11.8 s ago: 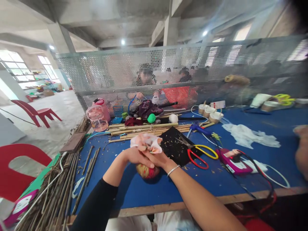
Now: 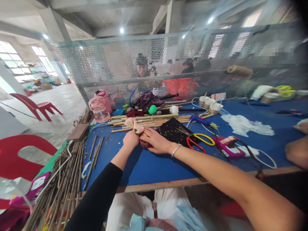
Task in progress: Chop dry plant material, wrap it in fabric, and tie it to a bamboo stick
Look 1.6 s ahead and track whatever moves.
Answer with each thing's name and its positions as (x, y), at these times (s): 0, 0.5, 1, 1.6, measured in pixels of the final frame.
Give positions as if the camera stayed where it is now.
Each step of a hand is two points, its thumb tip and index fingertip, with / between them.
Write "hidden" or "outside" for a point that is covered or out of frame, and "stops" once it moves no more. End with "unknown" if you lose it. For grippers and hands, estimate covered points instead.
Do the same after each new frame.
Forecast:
pink and red fabric bundle: (139, 133) (147, 137) (141, 134) (148, 139)
right hand: (146, 145)/(140, 138) (144, 129)/(144, 136) (145, 129)/(147, 123) (142, 128)/(141, 131)

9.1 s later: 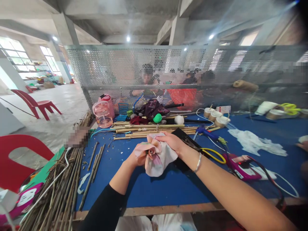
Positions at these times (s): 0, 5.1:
pink and red fabric bundle: (154, 154) (147, 151)
right hand: (155, 138)/(157, 136) (155, 142)/(151, 144)

